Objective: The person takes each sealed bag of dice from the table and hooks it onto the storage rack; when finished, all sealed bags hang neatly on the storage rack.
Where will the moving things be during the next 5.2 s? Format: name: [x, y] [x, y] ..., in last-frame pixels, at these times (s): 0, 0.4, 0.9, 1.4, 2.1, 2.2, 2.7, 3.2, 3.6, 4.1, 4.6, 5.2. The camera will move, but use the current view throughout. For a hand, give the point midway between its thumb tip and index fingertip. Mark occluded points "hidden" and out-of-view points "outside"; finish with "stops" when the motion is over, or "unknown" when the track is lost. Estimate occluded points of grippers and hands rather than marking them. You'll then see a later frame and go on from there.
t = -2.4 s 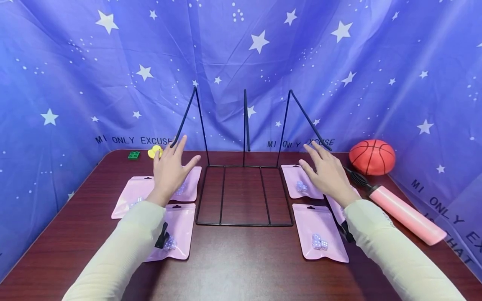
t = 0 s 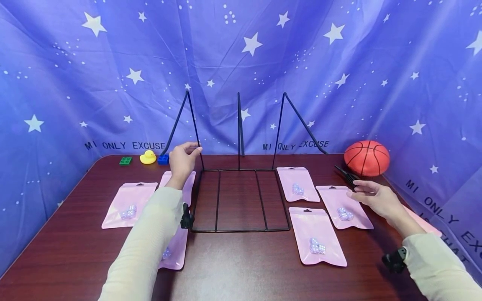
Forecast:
pink sealed bag of dice: [343, 207] [343, 207] [344, 207] [345, 206] [346, 206] [346, 206] [349, 206] [356, 196] [351, 182] [326, 191] [330, 187] [326, 178]
right hand: [356, 190] [356, 197] [354, 199] [356, 199] [355, 200] [356, 200] [358, 201] [370, 191] [367, 181] [339, 191] [342, 188] [339, 181]

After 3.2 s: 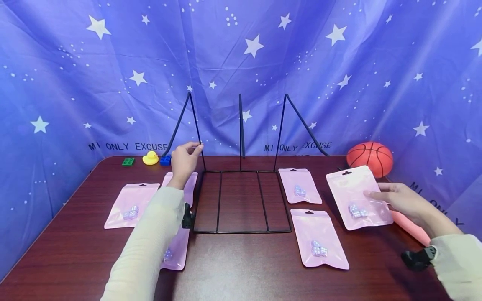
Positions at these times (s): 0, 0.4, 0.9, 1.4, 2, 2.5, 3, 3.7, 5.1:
pink sealed bag of dice: [359, 198] [352, 184] [325, 192] [328, 187] [324, 179] [314, 174] [309, 165] [302, 150] [289, 126]
right hand: [372, 193] [370, 183] [341, 193] [344, 190] [341, 183] [330, 177] [325, 168] [315, 150] [304, 128]

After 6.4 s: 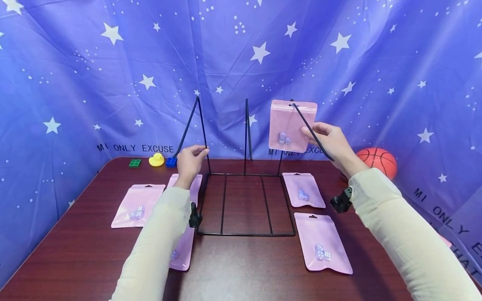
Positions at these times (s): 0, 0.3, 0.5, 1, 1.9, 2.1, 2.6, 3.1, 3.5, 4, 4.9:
right hand: [307, 129] [309, 130] [310, 131] [311, 134] [341, 151] [347, 160] [346, 191] [335, 219] [332, 227] stops

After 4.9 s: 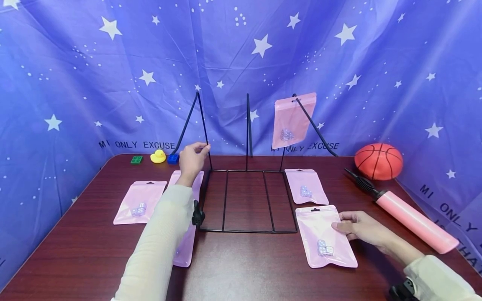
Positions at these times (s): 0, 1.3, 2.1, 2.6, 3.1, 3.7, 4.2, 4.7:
pink sealed bag of dice: [326, 236] [327, 224] [329, 201] [332, 188] [329, 178] [321, 169] [314, 160] [309, 151]
right hand: [336, 228] [342, 215] [352, 194] [360, 183] [355, 170] [343, 160] [335, 152] [329, 142]

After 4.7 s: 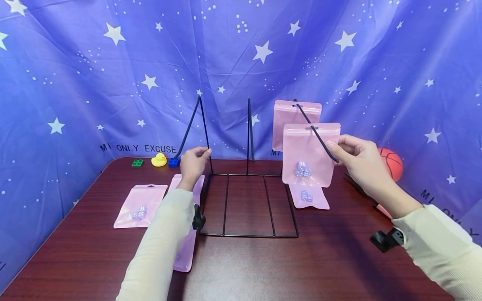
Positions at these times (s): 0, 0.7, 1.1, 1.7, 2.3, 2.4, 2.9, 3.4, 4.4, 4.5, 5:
pink sealed bag of dice: [310, 155] [302, 142] [300, 136] [297, 131] stops
right hand: [330, 146] [319, 132] [317, 126] [314, 121] [314, 119] [314, 120] [321, 126] [332, 143] [322, 177] [321, 179] [321, 182]

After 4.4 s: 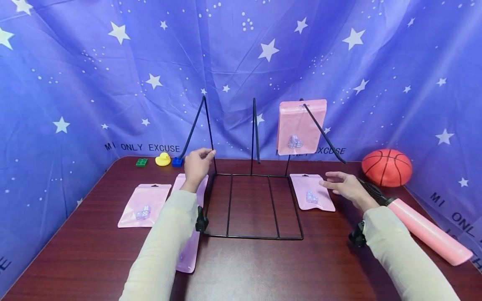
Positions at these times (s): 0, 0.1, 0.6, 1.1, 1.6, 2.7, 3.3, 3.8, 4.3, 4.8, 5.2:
pink sealed bag of dice: [312, 192] [312, 192] [312, 192] [311, 191] [313, 192] [320, 191] [324, 188] [324, 189] [321, 192] [311, 209] [290, 208]
right hand: [328, 178] [327, 180] [327, 183] [324, 185] [325, 185] [331, 185] [336, 181] [337, 180] [335, 186] [329, 202] [310, 201]

